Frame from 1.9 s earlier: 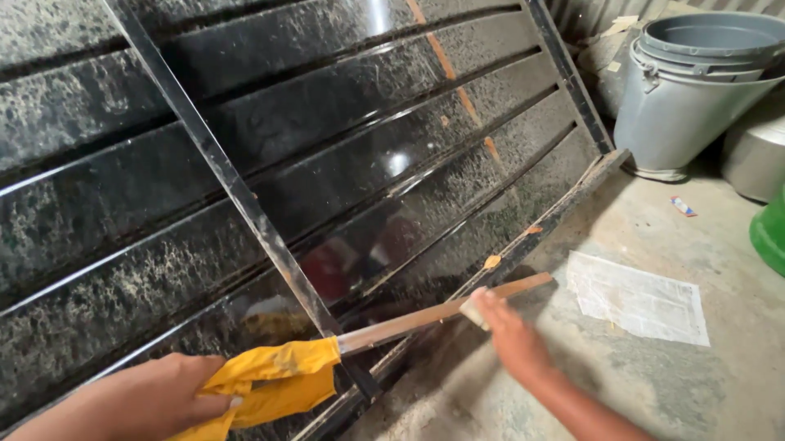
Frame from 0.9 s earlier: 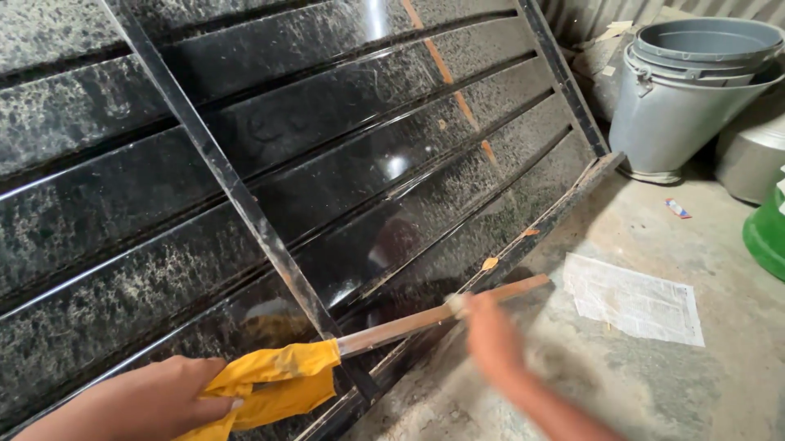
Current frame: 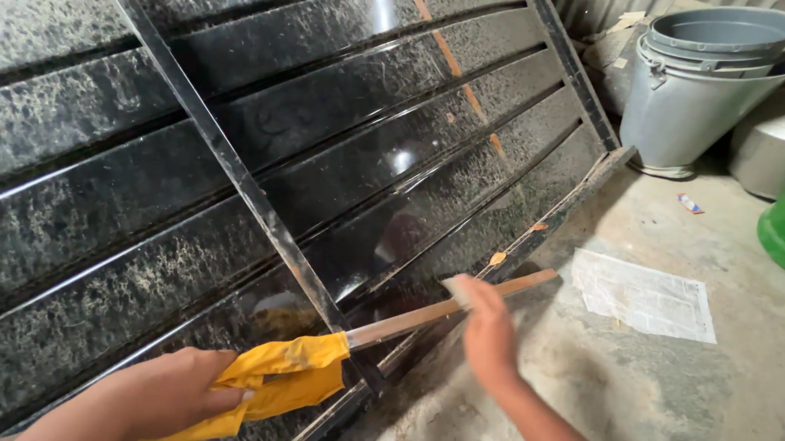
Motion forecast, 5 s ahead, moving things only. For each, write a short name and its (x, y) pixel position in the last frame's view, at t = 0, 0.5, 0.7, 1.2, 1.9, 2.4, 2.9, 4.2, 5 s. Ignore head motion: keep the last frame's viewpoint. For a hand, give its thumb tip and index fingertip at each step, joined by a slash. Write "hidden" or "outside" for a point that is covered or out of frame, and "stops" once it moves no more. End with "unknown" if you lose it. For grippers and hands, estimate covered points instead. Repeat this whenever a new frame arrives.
small folded piece of sandpaper: (456, 292) (467, 313) (506, 289) (454, 314) (447, 327) (448, 304) (388, 334) (374, 336) (427, 337)
left hand: (248, 397)/(225, 380) (241, 396)/(219, 384) (228, 410)/(227, 387) (199, 412)/(229, 392) (217, 415)/(231, 386) (230, 412)/(228, 389) (230, 407)/(231, 388) (246, 395)/(220, 385) (220, 411)/(226, 388)
right hand: (480, 316)/(461, 280) (491, 327)/(469, 296) (526, 312)/(515, 285) (487, 326)/(460, 297) (481, 329)/(458, 308) (462, 325)/(443, 300) (416, 353)/(398, 328) (402, 348)/(385, 328) (451, 358)/(426, 327)

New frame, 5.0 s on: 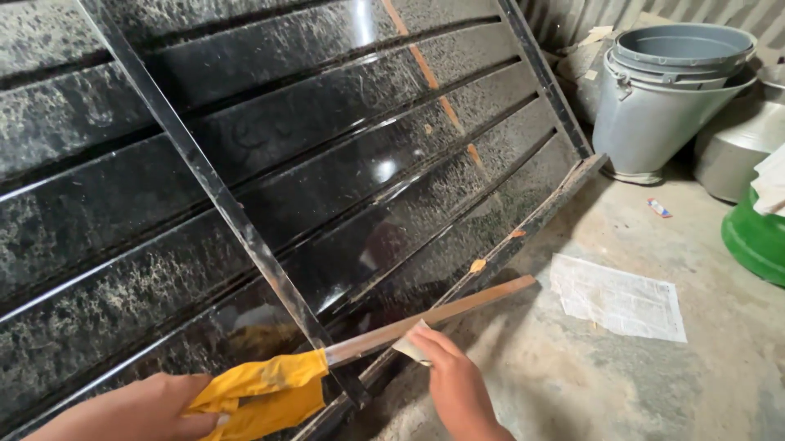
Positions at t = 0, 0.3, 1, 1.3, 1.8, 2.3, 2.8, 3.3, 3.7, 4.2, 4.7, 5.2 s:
small folded piece of sandpaper: (411, 344) (453, 328) (445, 327) (435, 324) (476, 302) (462, 316) (481, 303) (464, 314) (450, 323) (473, 300) (471, 295) (457, 306)
left hand: (199, 429)/(205, 406) (219, 429)/(193, 416) (217, 423)/(189, 415) (218, 421)/(197, 408) (219, 421)/(196, 413) (215, 422)/(195, 412) (146, 418)/(137, 404) (149, 418)/(139, 405) (219, 416)/(201, 402) (199, 432)/(212, 403) (226, 414)/(200, 398) (227, 410)/(200, 404)
right hand: (434, 365)/(410, 334) (472, 346)/(457, 312) (463, 343)/(441, 317) (458, 338)/(433, 315) (488, 319)/(468, 292) (494, 325)/(473, 301) (500, 318)/(472, 295) (495, 325)/(476, 302) (483, 329)/(460, 310) (493, 315)/(469, 293) (495, 308)/(478, 284) (479, 320)/(454, 295)

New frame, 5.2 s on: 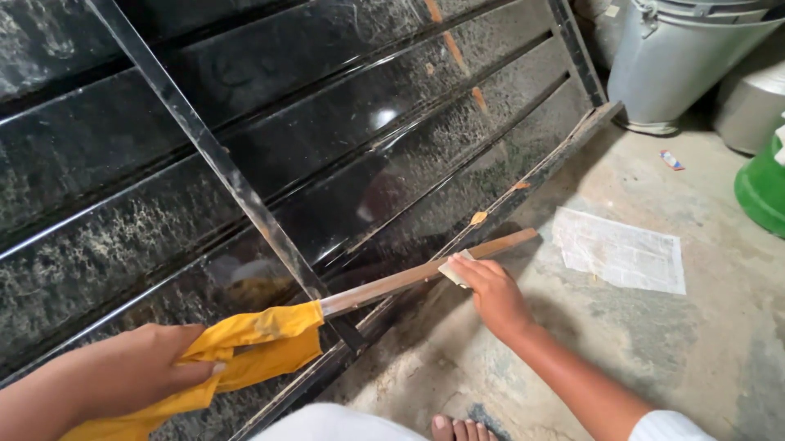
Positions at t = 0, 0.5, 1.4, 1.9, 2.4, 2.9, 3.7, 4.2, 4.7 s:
small folded piece of sandpaper: (455, 271) (470, 264) (475, 266) (490, 266) (467, 263) (498, 263) (496, 256) (429, 283) (425, 286)
left hand: (216, 370)/(190, 363) (216, 377)/(191, 363) (210, 386)/(194, 366) (208, 384)/(188, 368) (211, 382)/(193, 368) stops
right hand: (478, 285)/(453, 259) (494, 284)/(467, 257) (502, 281)/(483, 254) (509, 286)/(486, 262) (498, 275)/(481, 249) (514, 275)/(497, 250) (511, 273)/(493, 249) (456, 302)/(430, 274) (444, 305)/(428, 273)

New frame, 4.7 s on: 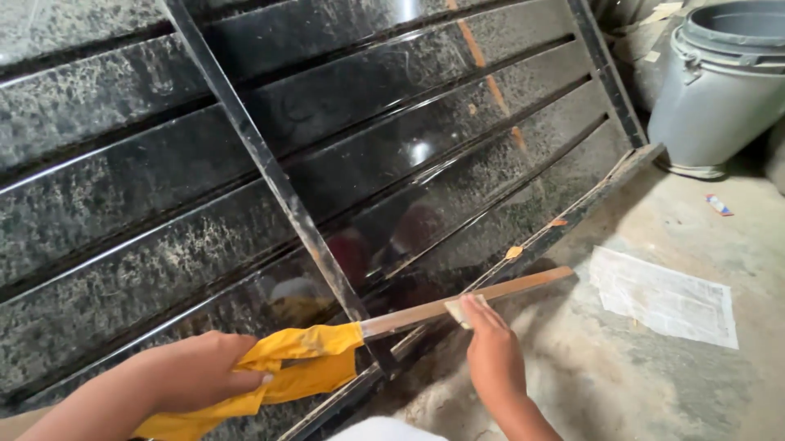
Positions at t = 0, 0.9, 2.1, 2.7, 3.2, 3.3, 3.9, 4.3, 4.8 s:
small folded piece of sandpaper: (460, 310) (378, 336) (408, 334) (394, 330) (422, 312) (413, 316) (432, 300) (436, 302) (438, 294)
right hand: (479, 330)/(463, 297) (398, 357)/(382, 329) (437, 347)/(417, 319) (423, 347)/(397, 312) (443, 328)/(425, 296) (438, 335)/(417, 301) (457, 315)/(436, 284) (459, 315)/(441, 287) (460, 308)/(445, 282)

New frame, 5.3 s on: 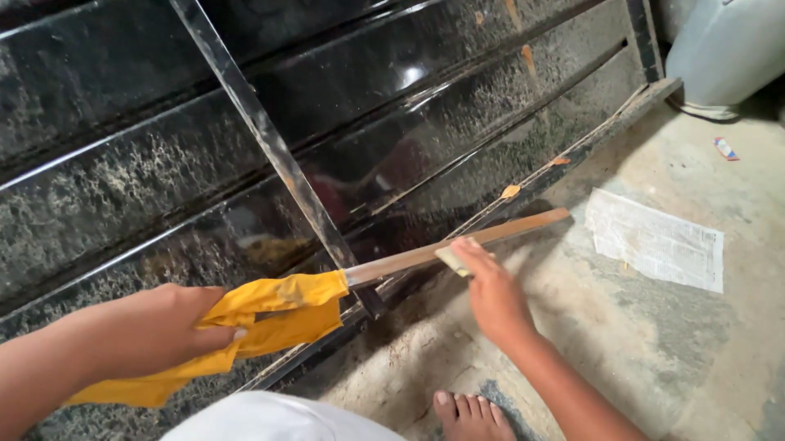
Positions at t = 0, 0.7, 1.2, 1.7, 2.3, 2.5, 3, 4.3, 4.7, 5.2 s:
small folded piece of sandpaper: (453, 260) (470, 256) (513, 228) (502, 265) (512, 238) (528, 227) (539, 228) (492, 251) (514, 236) (485, 251)
left hand: (243, 337)/(220, 320) (228, 343)/(216, 327) (213, 344)/(214, 320) (171, 348)/(168, 333) (221, 347)/(207, 333) (217, 341)/(207, 330) (219, 350)/(202, 335) (223, 348)/(206, 332) (195, 359)/(210, 335) (222, 353)/(205, 347)
right hand: (478, 277)/(455, 243) (498, 271)/(473, 242) (529, 243)/(513, 214) (527, 279)/(505, 251) (540, 254)/(520, 224) (541, 245)/(527, 217) (555, 245)/(532, 220) (521, 262)/(496, 232) (534, 255)/(509, 226) (518, 264)/(495, 231)

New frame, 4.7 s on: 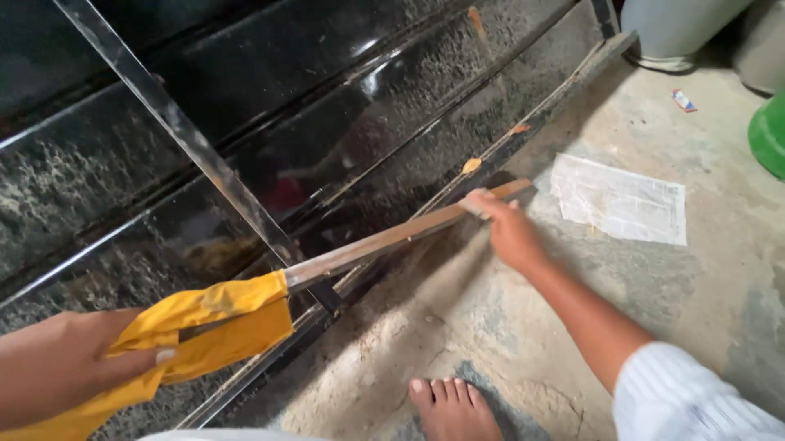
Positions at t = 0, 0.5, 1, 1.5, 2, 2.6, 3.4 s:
small folded piece of sandpaper: (473, 207) (443, 226) (470, 205) (420, 240) (409, 242) (400, 244) (327, 272)
left hand: (131, 375)/(151, 347) (159, 365)/(144, 360) (168, 350)/(141, 356) (169, 353)/(135, 364) (172, 349)/(143, 343) (164, 351)/(137, 345) (160, 358)/(127, 352)
right hand: (495, 225)/(467, 197) (477, 235)/(451, 203) (487, 225)/(457, 199) (453, 247)/(421, 219) (436, 258)/(404, 225) (436, 256)/(406, 226) (372, 287)/(332, 251)

